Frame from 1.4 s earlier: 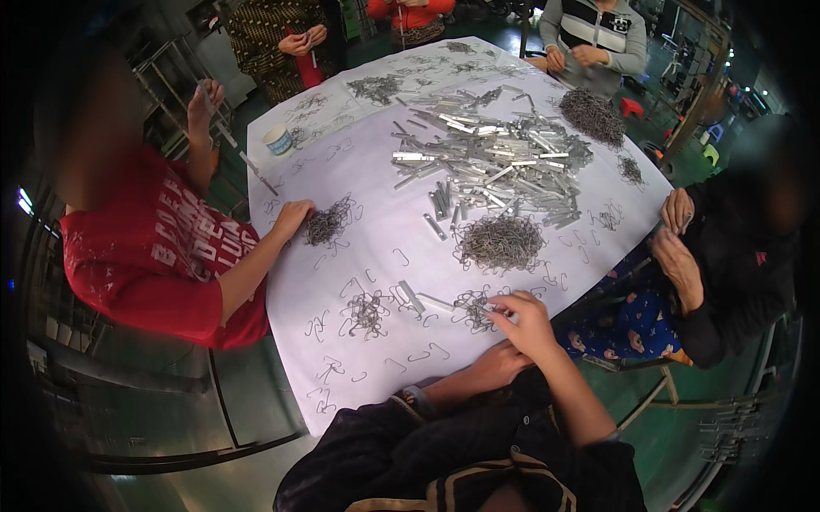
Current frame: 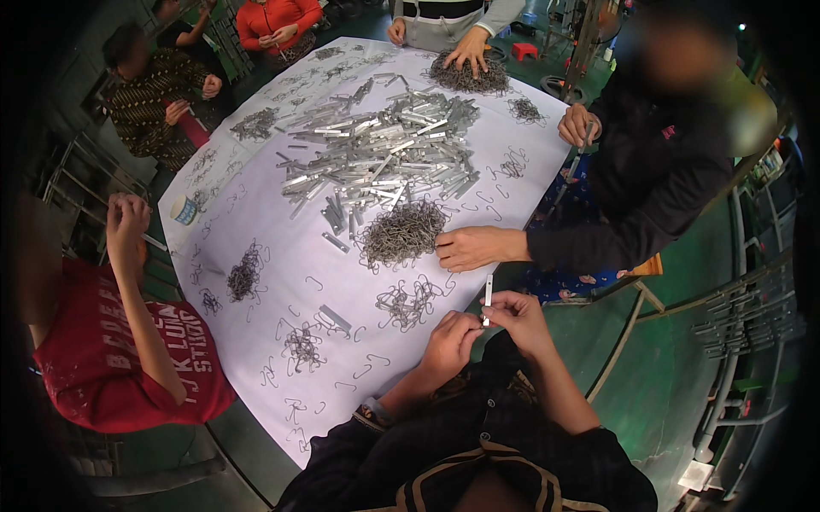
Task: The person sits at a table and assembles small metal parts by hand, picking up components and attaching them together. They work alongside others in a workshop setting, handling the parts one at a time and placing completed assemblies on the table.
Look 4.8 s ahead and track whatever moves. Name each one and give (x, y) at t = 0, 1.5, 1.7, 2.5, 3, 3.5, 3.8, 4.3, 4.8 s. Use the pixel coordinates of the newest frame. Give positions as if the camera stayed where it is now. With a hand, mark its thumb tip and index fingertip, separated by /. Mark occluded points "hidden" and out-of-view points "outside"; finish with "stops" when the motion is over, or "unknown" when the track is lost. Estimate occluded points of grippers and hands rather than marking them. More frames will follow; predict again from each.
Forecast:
chain of hooked metal bars: (487, 307) (497, 314) (491, 318) (468, 320) (467, 319) (467, 320) (467, 321) (466, 324) (478, 331)
small wire hook: hidden hidden hidden (420, 301) (418, 305) (417, 301) (448, 312) (463, 315) hidden
left hand: (477, 330)/(476, 326) (418, 284)/(418, 282) (415, 279)/(413, 279) (415, 296)/(416, 295) (417, 300)/(415, 304) (417, 298)/(416, 300) (441, 312)/(441, 308) (456, 316)/(456, 311) (468, 336)/(472, 332)
right hand: (484, 311)/(482, 303) (500, 320)/(502, 312) (494, 323)/(496, 315) (472, 327)/(474, 318) (470, 327)/(474, 319) (470, 328)/(474, 319) (470, 329)/(474, 320) (468, 334)/(471, 325) (478, 340)/(477, 323)

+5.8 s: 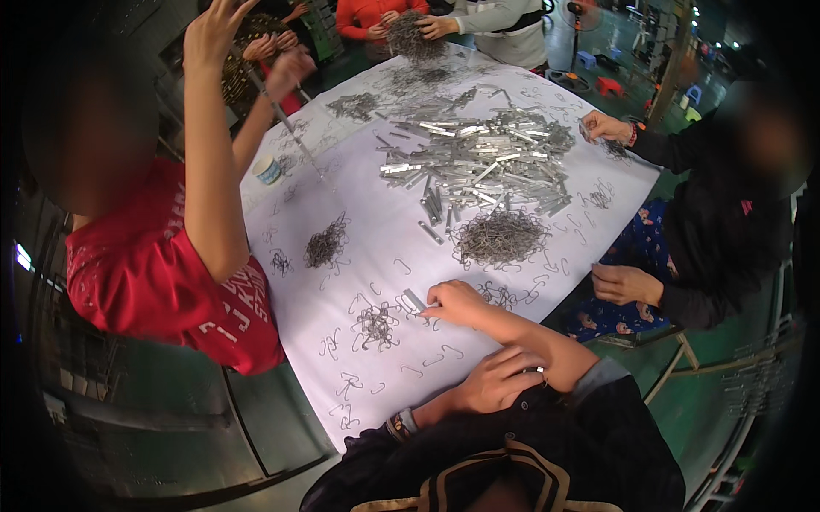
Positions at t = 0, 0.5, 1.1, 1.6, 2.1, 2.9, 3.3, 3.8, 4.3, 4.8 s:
chain of hooked metal bars: (539, 372) (519, 374) (543, 359) (558, 353) (543, 342) (538, 339) (543, 341) (544, 341) (548, 343) (554, 334)
silver metal bar: (415, 301) (408, 295) (556, 306) (582, 323) (586, 324) (578, 328) (572, 329) (573, 331) (573, 338) (580, 328)
left hand: (524, 384)/(536, 376) (518, 376)/(519, 377) (538, 363)/(543, 358) (554, 355)/(560, 347) (543, 345)/(544, 339) (535, 349)/(534, 343) (534, 348)/(534, 342) (534, 348)/(536, 343) (535, 350)/(541, 344) (544, 352)/(547, 348)
right hand: (423, 318)/(433, 305) (423, 300)/(425, 296) (541, 321)/(539, 310) (565, 332)/(565, 323) (565, 337)/(566, 326) (556, 339)/(557, 329) (553, 340)/(557, 332) (555, 340)/(559, 334) (556, 345)/(561, 337) (566, 345)/(571, 335)

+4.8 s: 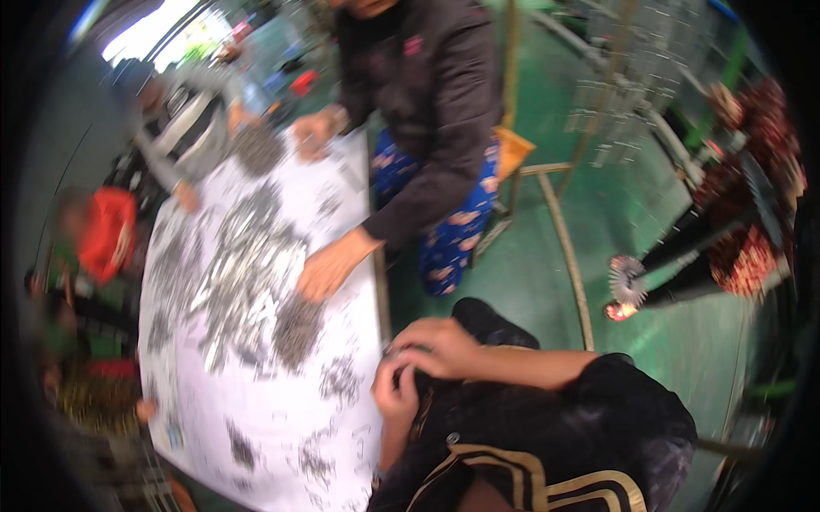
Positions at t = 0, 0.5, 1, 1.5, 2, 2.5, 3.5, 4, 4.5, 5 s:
chain of hooked metal bars: (392, 355) (400, 334) (405, 330) (400, 327) (400, 322) (397, 320) (384, 336) (387, 318) (424, 260) (507, 177)
silver metal bar: (388, 343) (393, 328) (399, 323) (399, 318) (394, 309) (394, 311) hidden hidden hidden hidden
small wire hook: hidden hidden hidden hidden hidden (329, 348) (378, 332) (382, 316) hidden hidden
left hand: (408, 366)/(406, 362) (409, 351)/(405, 346) (413, 350)/(405, 342) (323, 343)/(323, 341) (323, 339)/(320, 338) (328, 343)/(327, 342) (377, 339)/(373, 336) (386, 326)/(383, 320) (397, 336)/(390, 329) (394, 343)/(391, 340)
right hand: (402, 358)/(398, 346) (401, 338)/(396, 330) (404, 336)/(400, 330) (405, 331)/(403, 324) (401, 324)/(399, 315) (401, 327)/(397, 314) (391, 349)/(379, 331) (392, 327)/(390, 313) (427, 255)/(427, 244) (506, 151)/(505, 145)

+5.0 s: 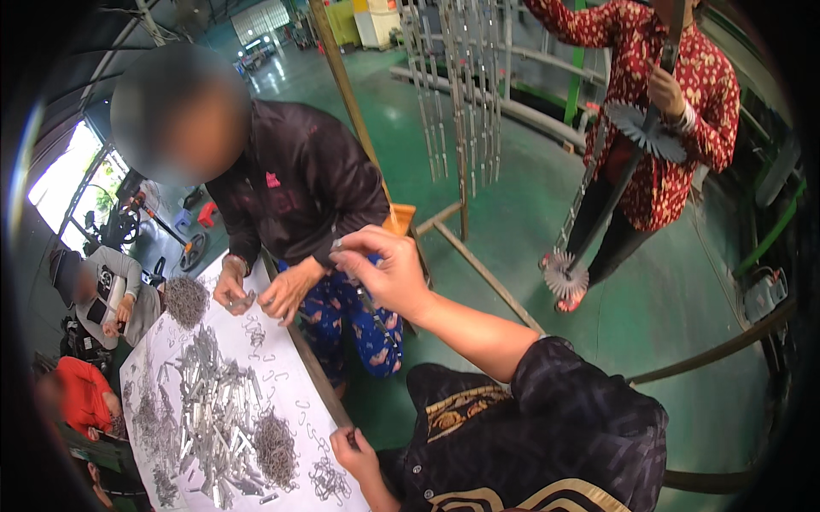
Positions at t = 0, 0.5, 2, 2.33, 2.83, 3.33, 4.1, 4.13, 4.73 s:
chain of hooked metal bars: (352, 275) (443, 78) hidden hidden hidden hidden hidden hidden hidden
left hand: (357, 433)/(353, 432) (361, 436)/(357, 435) (358, 432)/(354, 433) (360, 436)/(355, 435) (360, 435)/(356, 434) (347, 442)/(342, 440) (302, 492)/(300, 489) (297, 495)/(295, 492) (275, 501)/(273, 499)
right hand: (342, 255)/(340, 249) (433, 21)/(429, 28) outside outside outside (445, 217)/(442, 216) (384, 394)/(384, 392) (384, 395)/(383, 393) (376, 410)/(373, 405)

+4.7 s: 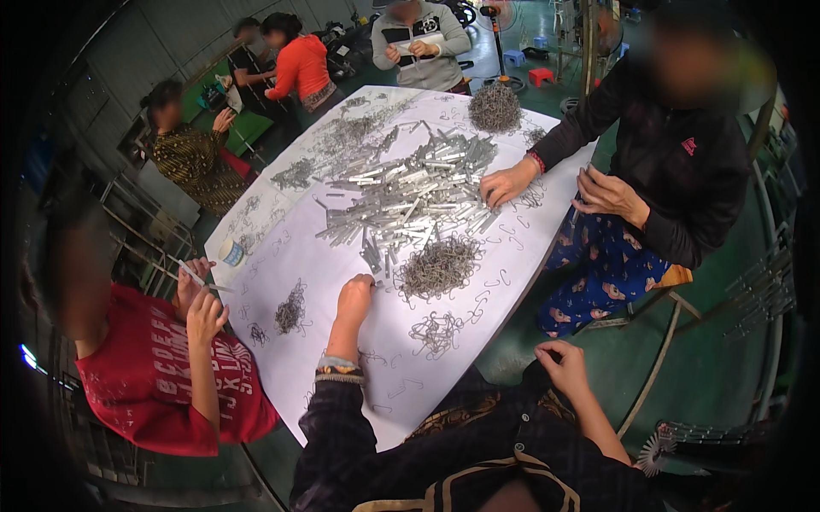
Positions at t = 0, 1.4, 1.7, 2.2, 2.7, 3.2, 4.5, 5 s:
silver metal bar: (377, 283) (591, 346) (596, 344) (626, 338) (631, 352) (629, 356) (690, 353) (710, 311)
left hand: (371, 287)/(372, 284) (570, 327)/(566, 330) (579, 328)/(576, 333) (610, 326)/(608, 325) (621, 336)/(618, 333) (626, 343)/(622, 341) (682, 356)/(681, 338) (627, 358)/(631, 338)
right hand: (538, 352)/(540, 347) (593, 330)/(584, 330) (596, 336)/(585, 337) (620, 341)/(622, 329) (732, 311)/(742, 309) (725, 297)/(728, 295) (701, 333)/(700, 332) (721, 298)/(723, 300)

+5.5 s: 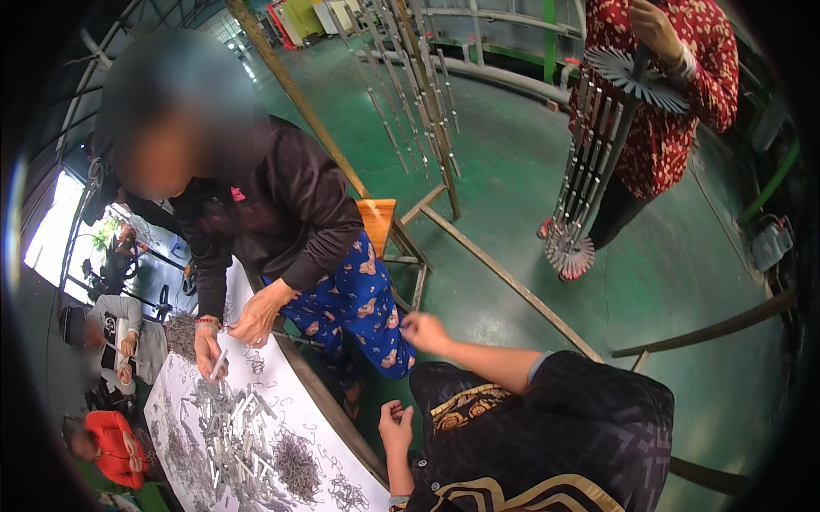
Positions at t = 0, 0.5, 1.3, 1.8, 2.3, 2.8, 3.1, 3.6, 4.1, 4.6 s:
tangled clump of wire hooks: (296, 466) (296, 466) (296, 466) (301, 467) (300, 489) (298, 499) (303, 502) (295, 507) outside outside
left hand: (410, 408)/(398, 403) (407, 423)/(399, 421) (380, 435)/(372, 431) (317, 482)/(303, 485) (305, 498)/(300, 502) (299, 507)/outside (299, 509)/outside outside (292, 502)/(284, 499) (285, 437)/(283, 439)
right hand: (408, 332)/(405, 323) (428, 425)/(423, 412) (426, 412)/(417, 401) (336, 470)/(310, 455) (338, 477)/(304, 444) (344, 479)/(305, 445) (342, 480)/(301, 444) (340, 479)/(302, 444) (335, 477)/(305, 446) (333, 475)/(306, 446)

